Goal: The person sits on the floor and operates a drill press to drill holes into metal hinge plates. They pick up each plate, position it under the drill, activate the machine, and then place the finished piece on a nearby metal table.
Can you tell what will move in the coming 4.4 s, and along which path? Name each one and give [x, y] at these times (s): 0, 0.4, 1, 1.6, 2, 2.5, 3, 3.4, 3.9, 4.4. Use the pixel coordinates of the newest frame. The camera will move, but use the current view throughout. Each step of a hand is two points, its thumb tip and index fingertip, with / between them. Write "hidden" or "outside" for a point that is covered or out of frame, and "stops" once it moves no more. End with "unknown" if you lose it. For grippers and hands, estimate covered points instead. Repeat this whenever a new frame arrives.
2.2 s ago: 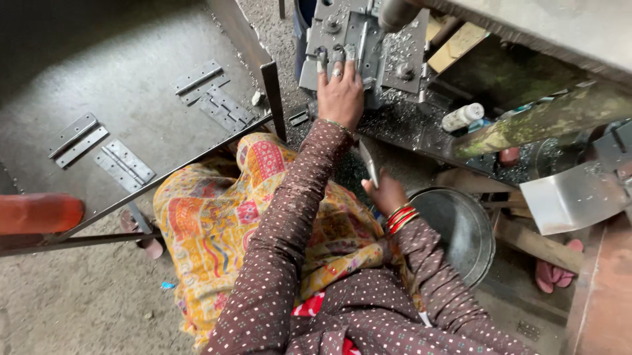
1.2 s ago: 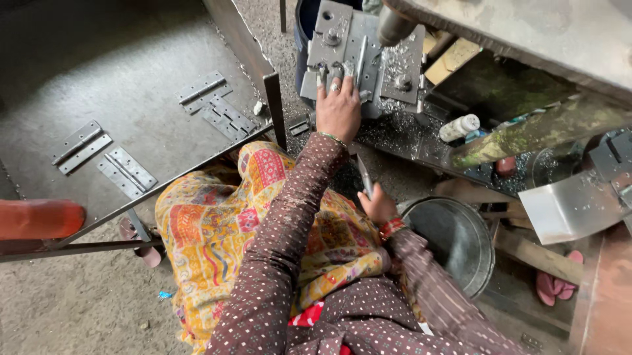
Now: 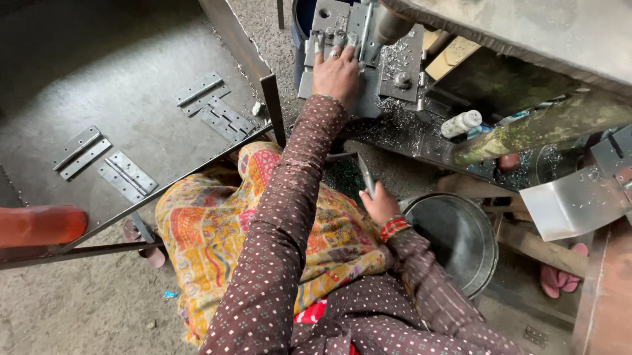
drill press lever handle: [366, 177] [379, 168] [379, 178] [376, 169] [363, 174] [368, 172] [374, 169] [366, 176] [365, 177] [381, 182]
steel hinge: [364, 33] [365, 110] [331, 56] [365, 89] [363, 75] [362, 62] [369, 47] [368, 45] [374, 29] [367, 41]
left hand: [353, 63]/[356, 53] [359, 133]/[358, 119] [350, 66]/[341, 63] [366, 119]/[355, 95] [358, 104]/[353, 90] [357, 84]/[354, 68] [358, 87]/[358, 76] [356, 85]/[357, 74] [362, 74]/[359, 74] [144, 166]/[130, 159]
right hand: [361, 190]/[371, 190] [386, 171]/[400, 163] [387, 173]/[397, 166] [382, 174]/[393, 168] [358, 185]/[373, 178] [365, 189]/[381, 178] [368, 191]/[386, 188] [362, 191]/[378, 178] [356, 188]/[368, 180] [370, 200]/[382, 197]

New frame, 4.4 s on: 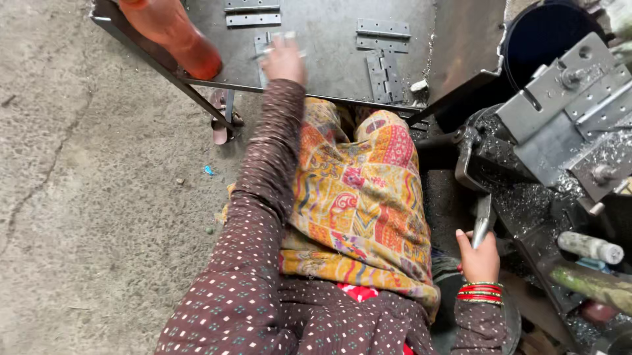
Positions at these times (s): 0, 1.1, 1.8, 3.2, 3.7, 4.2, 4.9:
drill press lever handle: [482, 223] [483, 219] [469, 210] [450, 205] [456, 208] [464, 209] [471, 210]
steel hinge: [267, 57] [298, 69] [558, 145] [580, 111] [592, 103] [603, 94] [574, 135]
left hand: [295, 55]/[289, 40] [300, 45]/[306, 37] [523, 142]/[529, 116] [541, 132]/[545, 120] [550, 130]/[553, 119] [553, 120]/[559, 113] [517, 164]/[534, 149]
right hand: [458, 230]/[469, 235] [462, 228]/[472, 234] [452, 220]/[467, 227] [440, 211]/[453, 215] [442, 218]/[453, 224] [444, 224]/[454, 233] [455, 222]/[468, 229]

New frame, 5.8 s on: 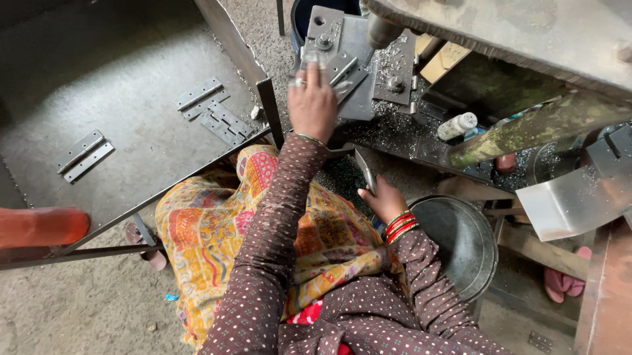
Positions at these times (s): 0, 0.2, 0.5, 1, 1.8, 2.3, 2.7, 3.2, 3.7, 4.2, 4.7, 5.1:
drill press lever handle: [366, 174] [369, 176] [366, 173] [364, 178] [366, 176] [371, 175] [362, 183] [380, 181] [380, 178] [376, 179] stops
steel hinge: [341, 77] [349, 87] [353, 82] [355, 81] [360, 53] [363, 47] [362, 38] [363, 46] stops
steel hinge: [85, 156] [85, 156] [85, 156] [85, 156] [85, 156] [85, 156] [85, 156] [85, 156] [106, 177] [155, 180] [148, 184] [168, 129]
left hand: [330, 89]/[315, 67] [354, 118]/[342, 91] [349, 115]/[345, 99] [345, 112]/[345, 97] [354, 88]/[352, 78] [351, 85]/[355, 77] [351, 86]/[349, 83] [136, 152]/[128, 140] [135, 180]/[120, 170] [140, 165]/[132, 151] [147, 162]/[145, 156] [136, 111]/[131, 107]
right hand: [360, 192]/[375, 189] [360, 191]/[375, 188] [361, 190]/[373, 186] [361, 191]/[375, 184] [362, 195]/[373, 193] [364, 196]/[379, 194] [354, 196]/[366, 190] [372, 201]/[384, 202] [371, 199]/[383, 199] [367, 198]/[380, 199] stops

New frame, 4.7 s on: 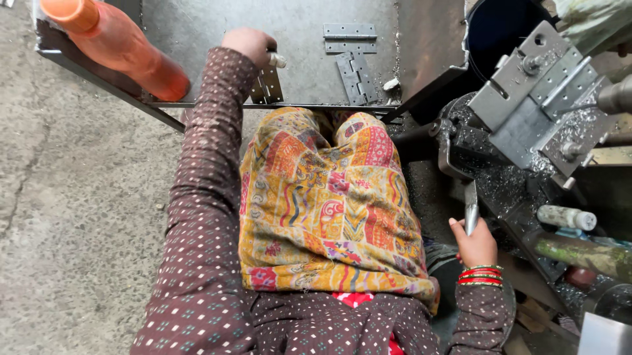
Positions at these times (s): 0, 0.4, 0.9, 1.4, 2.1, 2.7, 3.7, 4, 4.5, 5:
drill press lever handle: [471, 209] [466, 209] [464, 210] [463, 210] [467, 206] [450, 205] [451, 201] [435, 201] [437, 206] [449, 204]
steel hinge: [267, 81] [354, 47] [449, 76] [445, 73] [538, 140] [555, 127] [552, 115] [564, 109] [572, 98] [580, 87]
left hand: [273, 58]/[273, 50] [331, 7]/outside [409, 59]/[406, 54] [406, 53]/[402, 48] [487, 162]/[503, 135] [509, 154]/[516, 136] [512, 135]/[521, 118] [519, 133]/[526, 118] [527, 124]/[532, 110] [534, 108]/[539, 102]
right hand: [451, 221]/[461, 228] [449, 221]/[458, 228] [446, 222]/[461, 225] [446, 222]/[458, 226] [448, 219]/[468, 223] [438, 216]/[445, 219] [432, 217]/[448, 226] [420, 209]/[433, 211] [427, 215]/[434, 221] [433, 220]/[441, 226]

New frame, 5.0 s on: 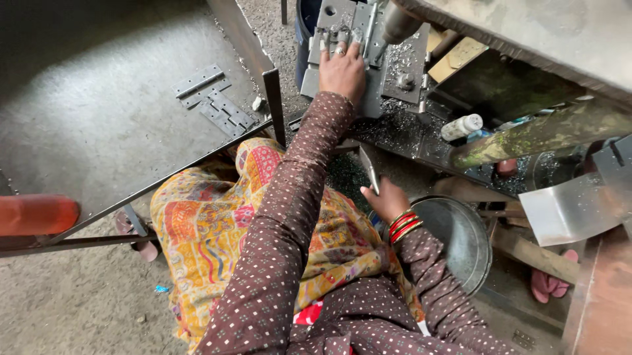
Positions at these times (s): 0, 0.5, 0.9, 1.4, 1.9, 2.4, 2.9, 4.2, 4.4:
steel hinge: [370, 32] [368, 33] [366, 107] [329, 80] [361, 87] [367, 68] [364, 68] [371, 39] [373, 34]
left hand: [359, 64]/[362, 57] [355, 63]/[359, 55] [354, 132]/[358, 115] [370, 82]/[364, 67] [357, 120]/[345, 94] [361, 99]/[357, 83] [368, 97]/[355, 79] [359, 77]/[362, 69] [360, 71]/[360, 68]
right hand: [365, 192]/[378, 191] [363, 189]/[384, 180] [383, 167]/[398, 160] [381, 171]/[393, 165] [380, 171]/[390, 167] [360, 186]/[374, 188] [367, 189]/[386, 184] [366, 195]/[384, 193] [362, 191]/[374, 188]

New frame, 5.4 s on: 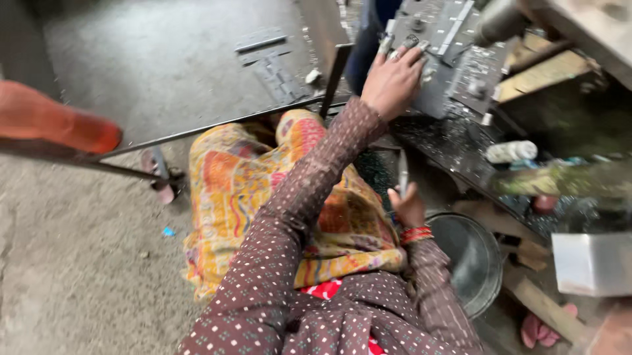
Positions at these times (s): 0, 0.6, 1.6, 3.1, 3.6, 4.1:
drill press lever handle: [403, 174] [415, 172] [412, 169] [393, 180] [390, 173] [387, 177]
steel hinge: [279, 77] [288, 82] [336, 31] [433, 77] [439, 51] [447, 40]
left hand: [415, 73]/[423, 58] [287, 67]/[265, 35] [361, 67]/[361, 62] [411, 109]/[414, 92] [412, 97]/[415, 83] [426, 79]/[426, 69]
right hand: [388, 187]/[399, 185] [400, 186]/[411, 189] [400, 188]/[413, 191] [384, 191]/[399, 187] [379, 185]/[395, 180] [381, 184]/[397, 180]

